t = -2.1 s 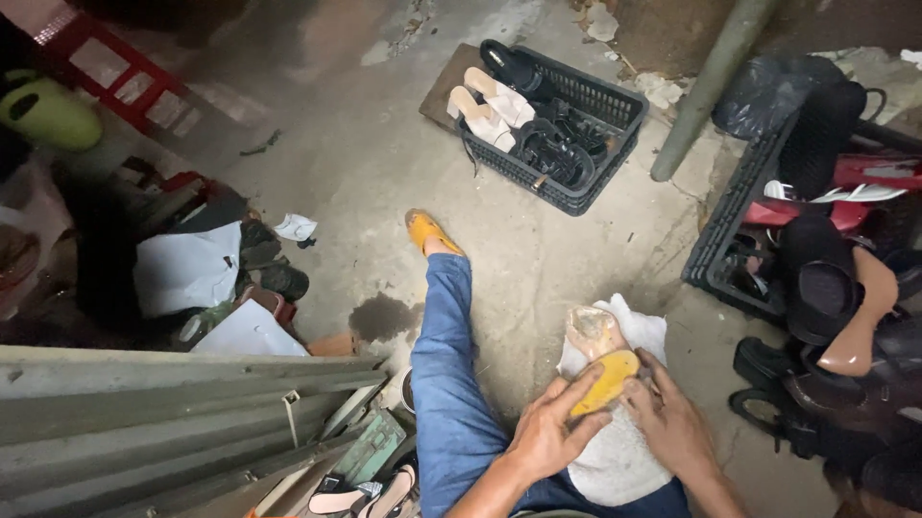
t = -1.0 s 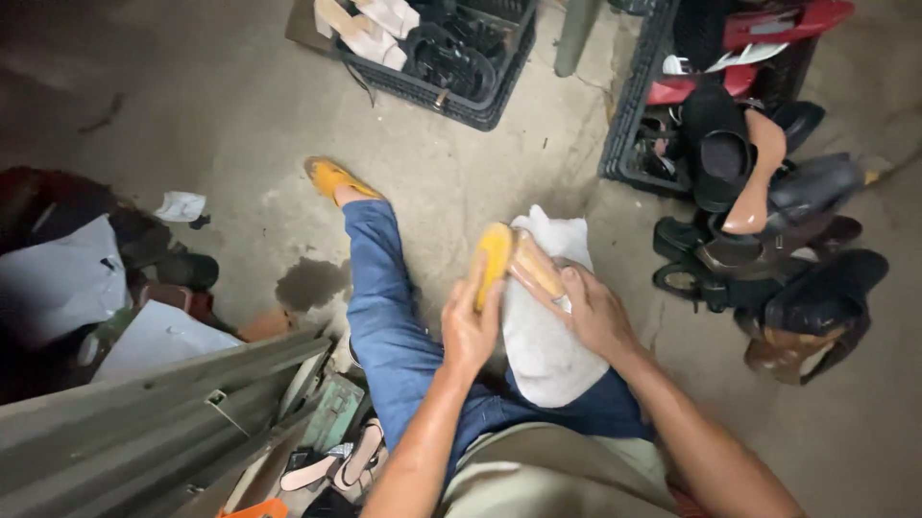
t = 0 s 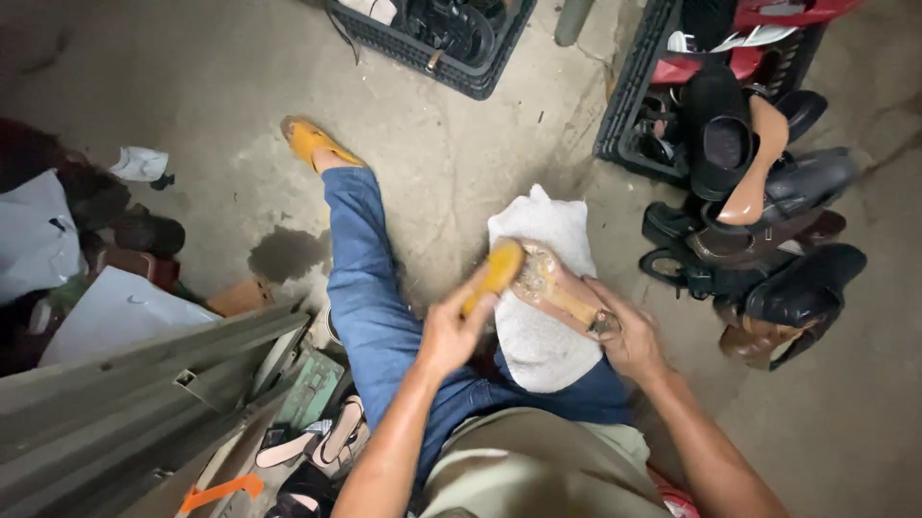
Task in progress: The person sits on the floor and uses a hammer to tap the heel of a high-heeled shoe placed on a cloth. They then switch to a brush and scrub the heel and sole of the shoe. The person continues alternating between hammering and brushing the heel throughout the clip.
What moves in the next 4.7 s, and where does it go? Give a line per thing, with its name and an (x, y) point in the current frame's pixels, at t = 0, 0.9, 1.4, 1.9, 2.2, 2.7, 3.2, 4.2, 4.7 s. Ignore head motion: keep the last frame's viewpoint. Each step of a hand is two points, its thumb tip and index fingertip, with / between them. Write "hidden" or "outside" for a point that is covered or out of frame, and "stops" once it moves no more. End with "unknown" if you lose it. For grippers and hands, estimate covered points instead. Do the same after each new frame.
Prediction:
yellow shoe brush: (494, 276) (487, 250) (512, 258) (513, 268) (515, 264) (509, 282) (490, 274) (502, 290) (516, 290)
beige patent high-heeled shoe: (559, 292) (551, 277) (547, 266) (549, 271) (556, 268) (563, 286) (561, 289) (557, 289) (555, 281)
left hand: (495, 296)/(490, 262) (494, 279)/(487, 247) (514, 297)/(514, 273) (508, 298)/(510, 263) (508, 288)/(502, 258) (505, 311)/(505, 270) (498, 310)/(491, 273) (505, 323)/(494, 283) (519, 334)/(512, 312)
right hand: (601, 338)/(588, 276) (551, 336)/(583, 270) (559, 303)/(572, 262) (559, 300)/(567, 264) (585, 296)/(579, 260) (597, 318)/(614, 273) (591, 333)/(616, 294) (580, 338)/(595, 304) (569, 332)/(588, 303)

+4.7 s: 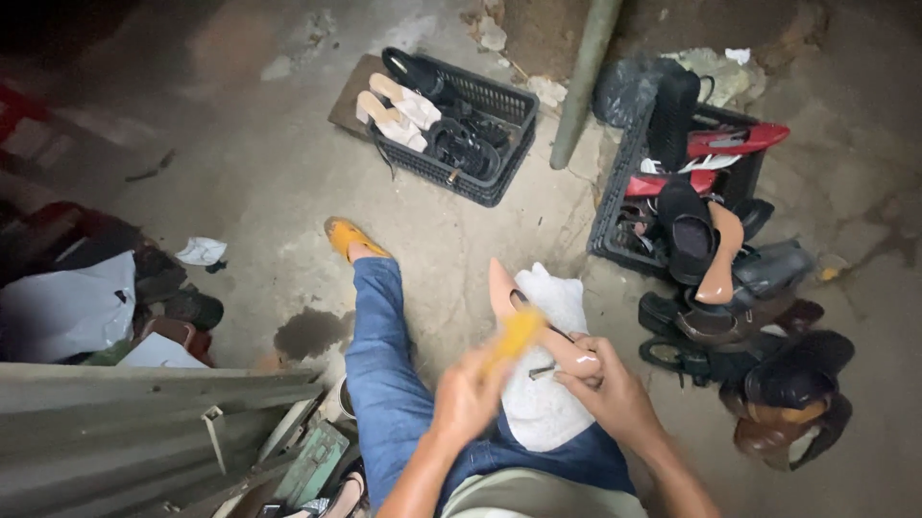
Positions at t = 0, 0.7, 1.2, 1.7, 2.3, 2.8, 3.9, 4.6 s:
yellow shoe brush: (513, 340) (507, 342) (500, 315) (546, 340) (516, 324) (538, 326) (495, 295) (527, 329)
beige patent high-heeled shoe: (547, 335) (535, 313) (533, 302) (559, 318) (568, 322) (572, 332) (556, 346) (556, 371)
left hand: (515, 379)/(510, 361) (508, 370)/(501, 341) (504, 356)/(500, 335) (522, 360)/(524, 335) (508, 354)/(503, 318) (523, 349)/(520, 315) (504, 322)/(492, 311) (518, 350)/(516, 319)
right hand: (561, 381)/(577, 357) (549, 374)/(562, 354) (540, 361)/(560, 355) (590, 389)/(622, 382) (599, 392)/(624, 366) (563, 369)/(597, 313) (586, 380)/(581, 327) (569, 381)/(566, 349)

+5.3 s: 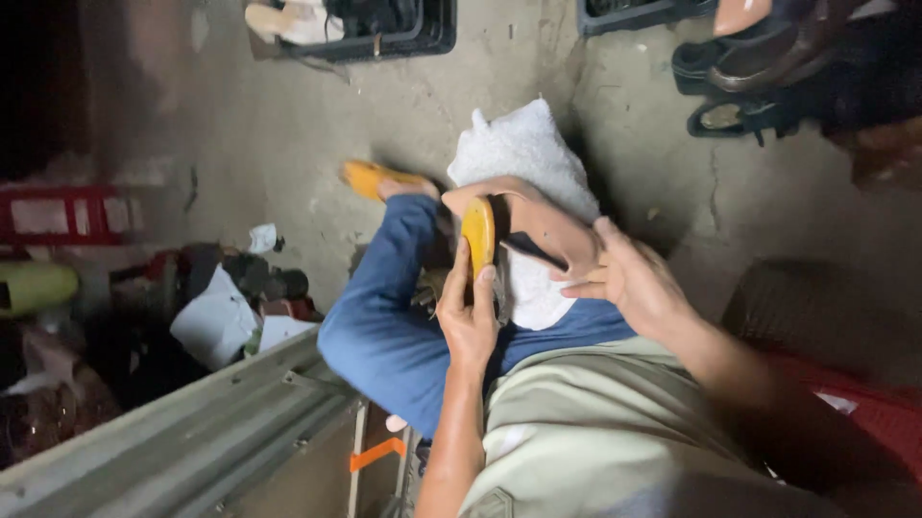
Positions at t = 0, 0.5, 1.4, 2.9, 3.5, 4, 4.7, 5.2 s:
yellow shoe brush: (478, 242) (498, 253) (546, 254) (608, 143) (645, 211) (674, 240) (645, 176) (610, 153)
beige patent high-heeled shoe: (539, 223) (549, 239) (637, 257) (666, 189) (689, 203) (667, 189) (679, 215) (676, 202)
left hand: (486, 269)/(460, 239) (508, 273)/(466, 232) (542, 286)/(543, 229) (611, 191)/(599, 137) (629, 244)/(639, 188) (643, 247)/(649, 189) (628, 202)/(617, 141) (601, 166)/(580, 114)
right hand: (603, 224)/(574, 239) (603, 223)/(601, 185) (700, 261)/(681, 250) (758, 147)/(707, 142) (777, 165)/(727, 162) (790, 196)/(734, 187) (794, 189)/(739, 176) (796, 186)/(740, 175)

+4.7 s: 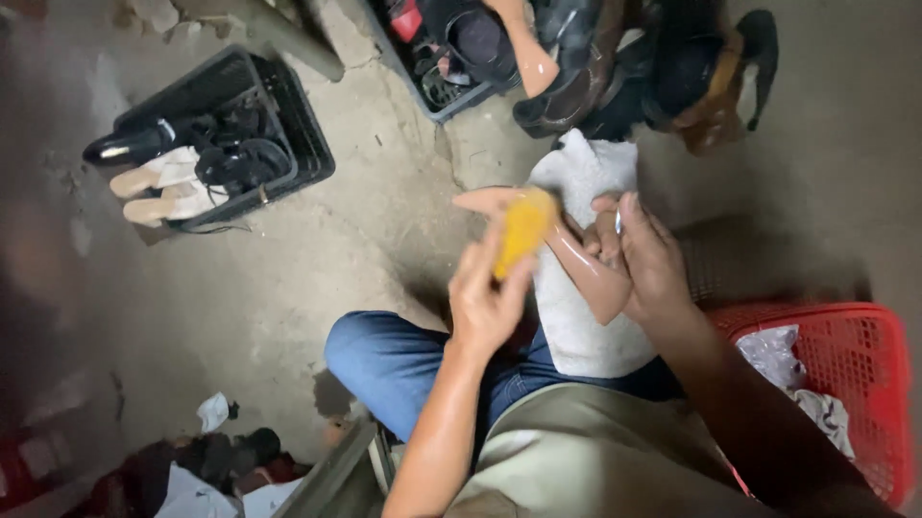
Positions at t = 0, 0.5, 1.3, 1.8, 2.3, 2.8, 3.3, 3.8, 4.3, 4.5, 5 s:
yellow shoe brush: (521, 233) (487, 225) (481, 221) (508, 207) (533, 251) (486, 226) (506, 236) (512, 248) (496, 235) (523, 259) (502, 245)
beige patent high-heeled shoe: (565, 250) (557, 242) (559, 250) (553, 234) (574, 280) (570, 278) (578, 277) stops
left hand: (520, 258)/(487, 216) (485, 239)/(449, 205) (494, 240)/(452, 203) (522, 234)/(481, 193) (530, 271)/(499, 223) (500, 248)/(470, 212) (519, 266)/(490, 226) (522, 272)/(490, 228) (511, 262)/(481, 221) (529, 279)/(504, 230) (513, 268)/(485, 222)
right hand: (632, 199)/(591, 204) (632, 197)/(591, 204) (633, 225)/(613, 213) (542, 341)/(578, 232) (559, 362)/(598, 245) (559, 368)/(605, 247) (559, 361)/(605, 251) (558, 362)/(605, 253) (561, 359)/(608, 251) (561, 354)/(602, 252) (564, 354)/(608, 246)

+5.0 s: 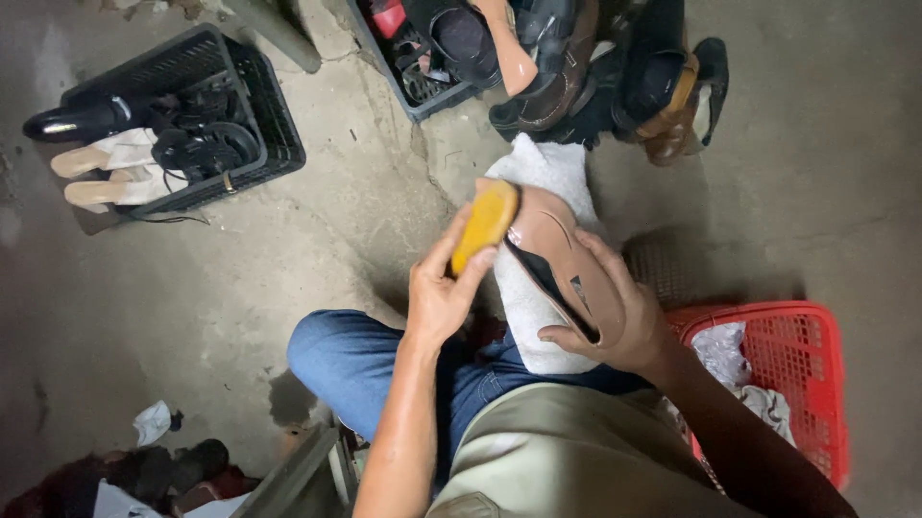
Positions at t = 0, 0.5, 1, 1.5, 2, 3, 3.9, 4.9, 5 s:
yellow shoe brush: (484, 227) (486, 223) (483, 224) (481, 225) (480, 224) (477, 232) (480, 212) (482, 225) (508, 240)
left hand: (494, 251)/(469, 203) (498, 250)/(470, 203) (494, 250)/(465, 204) (492, 249)/(464, 204) (492, 248)/(463, 203) (495, 258)/(462, 216) (501, 242)/(467, 202) (497, 249)/(466, 204) (512, 263)/(485, 213)

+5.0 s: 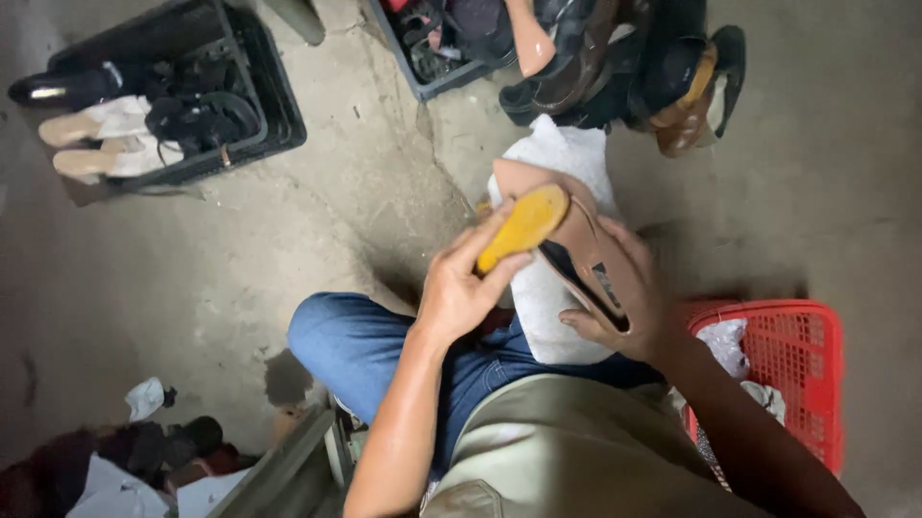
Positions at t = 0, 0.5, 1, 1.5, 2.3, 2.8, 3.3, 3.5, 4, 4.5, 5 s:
yellow shoe brush: (521, 227) (502, 215) (424, 176) (465, 255) (370, 278) (404, 268) (404, 258) (478, 292) (379, 237) (384, 211) (362, 201)
beige patent high-heeled shoe: (579, 249) (572, 251) (564, 240) (508, 228) (412, 260) (421, 232) (435, 220) (433, 209) (449, 224) (450, 230) (443, 226)
left hand: (525, 252)/(499, 199) (513, 239)/(488, 189) (447, 204)/(414, 172) (477, 268)/(429, 225) (396, 293)/(351, 275) (416, 277)/(367, 248) (436, 283)/(394, 249) (484, 308)/(442, 267) (396, 255)/(354, 223) (413, 235)/(381, 206) (379, 216)/(336, 190)
right hand: (567, 327)/(608, 230) (561, 325)/(610, 230) (595, 306)/(604, 250) (616, 214)/(514, 262) (453, 243)/(427, 243) (483, 238)/(439, 231) (477, 221)/(458, 187) (478, 211)/(448, 184) (462, 271)/(455, 197) (451, 279)/(453, 205) (454, 277)/(453, 201)

